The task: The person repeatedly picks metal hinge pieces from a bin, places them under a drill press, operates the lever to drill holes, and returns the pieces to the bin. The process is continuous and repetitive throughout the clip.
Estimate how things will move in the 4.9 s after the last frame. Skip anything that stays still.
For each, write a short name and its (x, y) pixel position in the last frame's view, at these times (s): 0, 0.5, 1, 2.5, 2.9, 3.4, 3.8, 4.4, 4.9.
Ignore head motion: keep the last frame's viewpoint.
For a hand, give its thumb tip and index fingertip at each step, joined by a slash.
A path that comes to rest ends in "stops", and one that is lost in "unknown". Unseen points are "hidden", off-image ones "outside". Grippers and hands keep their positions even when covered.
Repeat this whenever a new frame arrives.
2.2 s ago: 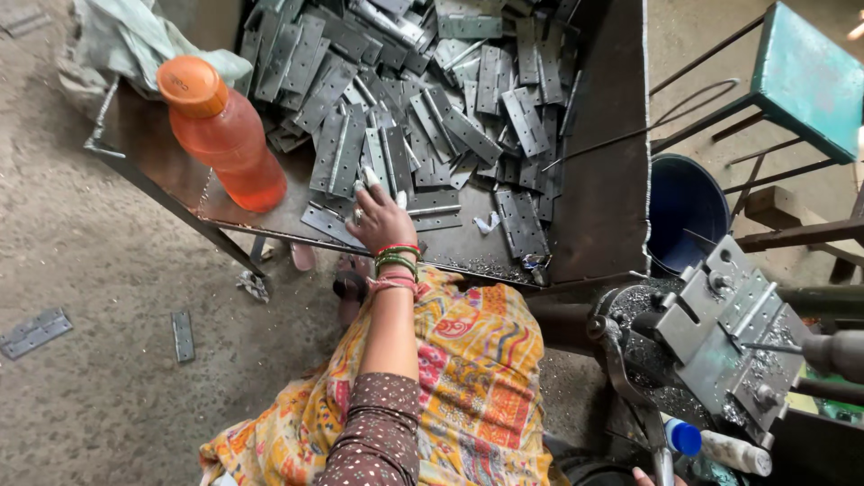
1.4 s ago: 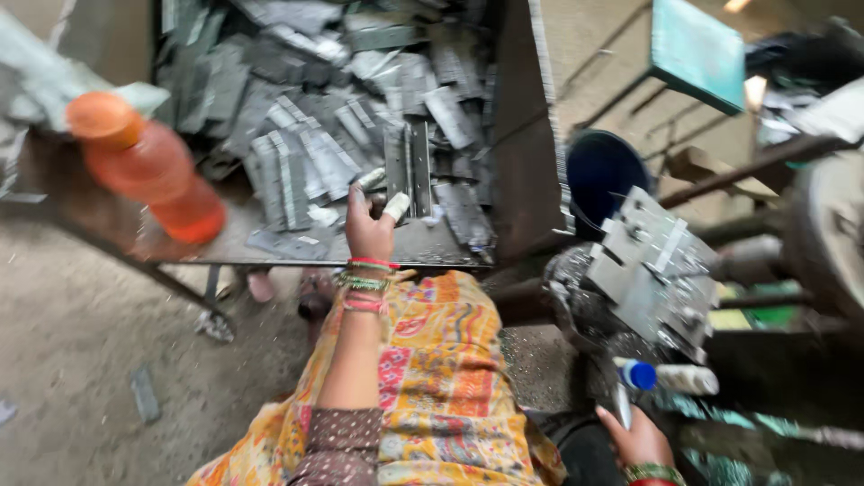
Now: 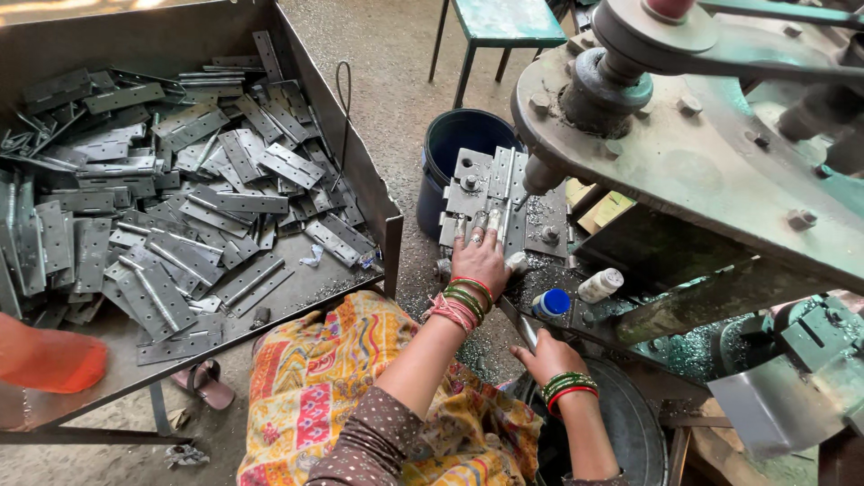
steel hinge: (501, 227) (502, 227) (504, 211) (506, 185) (507, 184) (505, 211) (514, 273) (464, 206) (486, 237)
metal drill press lever: (527, 331) (515, 355) (516, 355) (519, 351) (513, 357) (527, 333) stops
left hand: (510, 267)/(495, 242) (499, 270)/(491, 255) (499, 245)/(493, 235) (494, 225)/(491, 221) (495, 224)/(492, 220) (498, 256)/(490, 255) (506, 290)/(507, 279) (499, 223)/(493, 217) (489, 269)/(474, 231)
right hand: (514, 347)/(542, 345) (504, 369)/(524, 372) (505, 366)/(523, 367) (507, 364)/(527, 367) (505, 364)/(521, 365) (515, 344)/(541, 348) stops

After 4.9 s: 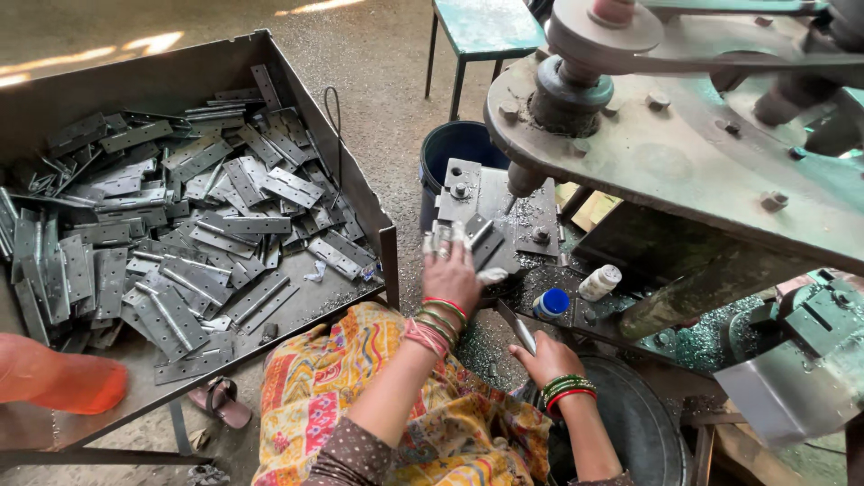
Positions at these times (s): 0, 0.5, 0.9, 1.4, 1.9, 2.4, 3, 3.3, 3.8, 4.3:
steel hinge: (479, 240) (495, 231) (491, 230) (495, 215) (498, 202) (497, 200) (498, 184) stops
steel hinge: (265, 302) (265, 302) (265, 302) (265, 302) (265, 302) (265, 302) (265, 302) (265, 302) (265, 302) (263, 285)
metal drill press lever: (525, 335) (522, 341) (516, 358) (516, 356) (523, 338) (522, 344) (524, 354) (539, 323) (553, 315) (544, 319)
left hand: (479, 269)/(463, 233) (498, 260)/(483, 243) (486, 262)/(479, 251) (488, 244)/(483, 236) (492, 238)/(488, 232) (488, 243)/(484, 236) (485, 258)/(484, 258) (344, 279)/(336, 262) (253, 286)/(248, 269) (250, 282)/(252, 279)
right hand: (511, 347)/(537, 352) (510, 354)/(532, 356) (506, 368)/(524, 367) (506, 364)/(524, 365) (514, 354)/(535, 354) (510, 358)/(533, 361) (513, 366)/(533, 372) (526, 341)/(550, 343) (531, 332)/(551, 323) (525, 336)/(547, 338)

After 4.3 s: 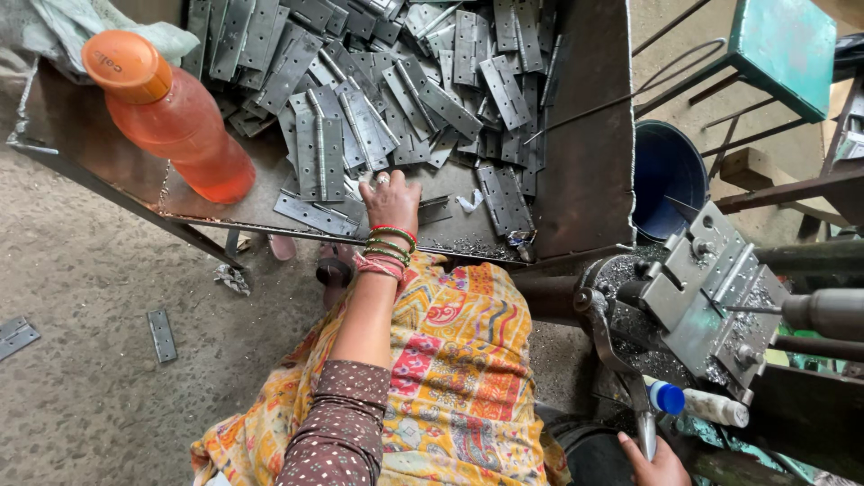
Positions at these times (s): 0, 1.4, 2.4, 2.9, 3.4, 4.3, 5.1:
steel hinge: (421, 208) (707, 358) (720, 333) (728, 325) (736, 325) (713, 358) (671, 323)
metal drill press lever: (647, 431) (635, 442) (596, 442) (624, 432) (602, 435) (636, 444) (635, 445)
left hand: (408, 192)/(411, 189) (663, 387)/(658, 364) (683, 354)/(678, 338) (678, 352)/(672, 340) (680, 354)/(674, 344) (655, 388)/(650, 371) (677, 353)/(692, 334)
right hand: (618, 432)/(631, 444) (615, 450)/(635, 461) (587, 442)/(598, 456) (605, 444)/(621, 453) (584, 438)/(598, 448) (622, 447)/(637, 461) (619, 449)/(632, 463)

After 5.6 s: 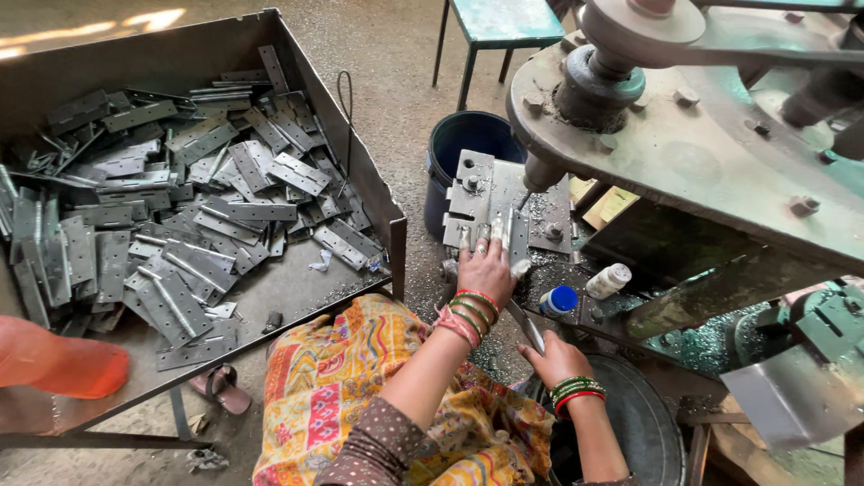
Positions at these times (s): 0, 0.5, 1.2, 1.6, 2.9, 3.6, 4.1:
steel hinge: (508, 236) (503, 224) (506, 213) (510, 198) (509, 172) stops
steel hinge: (173, 304) (173, 304) (173, 304) (173, 304) (173, 304) (166, 274) (244, 265)
metal drill press lever: (533, 335) (524, 356) (524, 355) (530, 343) (554, 322) (552, 311) (535, 327)
left hand: (512, 271)/(499, 246) (495, 250)/(492, 240) (498, 252)/(495, 245) (504, 238)/(501, 234) (331, 260)/(318, 244) (202, 309)/(176, 303) (245, 283)/(225, 274)
right hand: (522, 346)/(547, 349) (513, 368)/(532, 361) (513, 366)/(532, 366) (519, 357)/(541, 355) (533, 338)/(555, 333) (518, 318)/(540, 322) (520, 341)/(543, 349)

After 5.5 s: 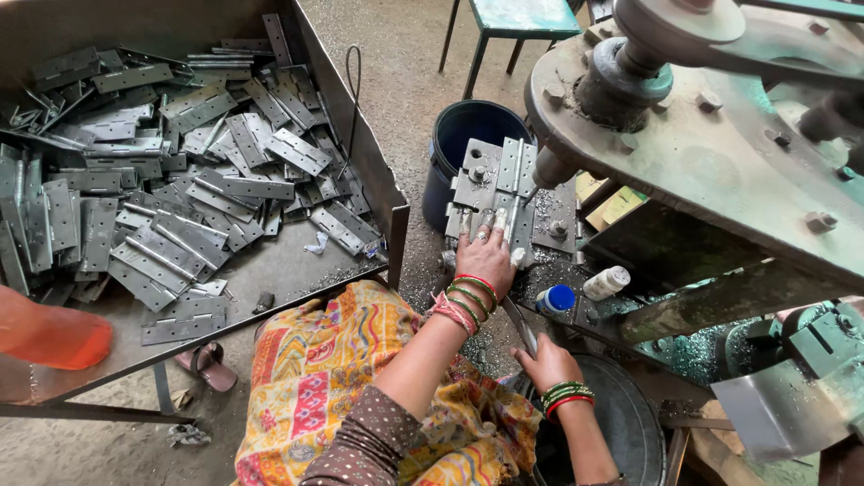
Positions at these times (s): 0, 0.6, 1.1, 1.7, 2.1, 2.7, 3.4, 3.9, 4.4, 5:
steel hinge: (510, 227) (506, 231) (506, 228) (509, 209) (513, 193) (514, 196) (516, 178) (512, 185) (515, 178) (520, 256)
metal drill press lever: (528, 337) (530, 332) (524, 338) (520, 349) (523, 346) (517, 349) (517, 352) (529, 330) stops
left hand: (511, 256)/(499, 240) (505, 255)/(500, 239) (495, 256)/(495, 243) (498, 252)/(494, 242) (508, 230)/(505, 224) (504, 236)/(500, 231) (504, 215)/(501, 210) (500, 250)/(494, 239) (512, 219)/(498, 207) (507, 277)/(507, 264)
right hand: (513, 351)/(537, 352) (515, 347)/(538, 350) (510, 352)/(534, 352) (508, 361)/(529, 362) (509, 356)/(533, 364) (508, 358)/(529, 363) (506, 361)/(524, 367) (517, 340)/(541, 343) stops

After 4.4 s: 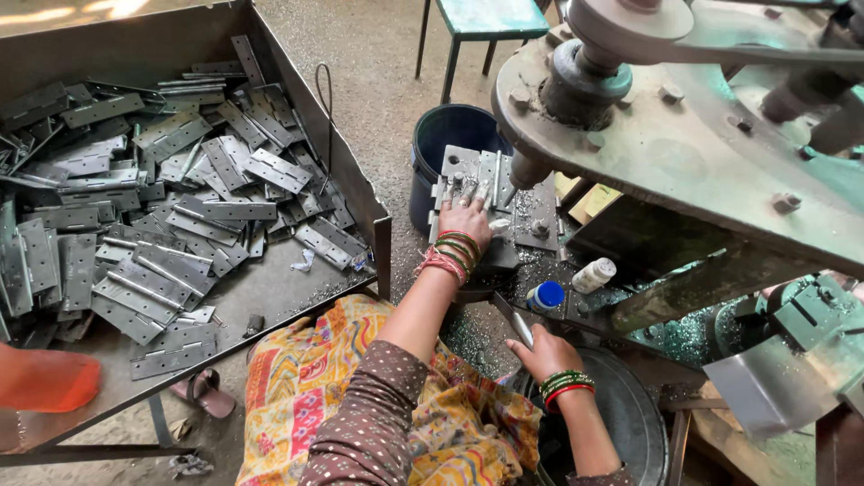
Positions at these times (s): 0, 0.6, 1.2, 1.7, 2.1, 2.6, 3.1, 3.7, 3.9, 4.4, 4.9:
steel hinge: (495, 180) (505, 256) (443, 226) (495, 232) (493, 225) (494, 208) (494, 208) (497, 194) (495, 184) (493, 172) (493, 172)
metal drill press lever: (521, 328) (521, 331) (520, 329) (520, 329) (512, 351) (520, 336) (522, 332) (517, 345) (522, 330) (524, 344) (547, 311)
left hand: (496, 220)/(482, 209) (495, 280)/(494, 266) (475, 236)/(473, 216) (503, 269)/(484, 247) (498, 264)/(483, 247) (490, 241)/(484, 229) (487, 252)/(483, 241) (491, 243)/(486, 239) (490, 228)/(485, 225) (480, 246)/(482, 236) (207, 307)/(172, 307)
right hand: (510, 341)/(536, 343) (508, 343)/(534, 343) (507, 343)/(533, 346) (509, 343)/(534, 344) (502, 360)/(519, 363) (509, 351)/(530, 351) (509, 349)/(534, 344) (503, 359)/(523, 360) (511, 347)/(535, 347) (511, 361)/(530, 361) (515, 318)/(541, 314)

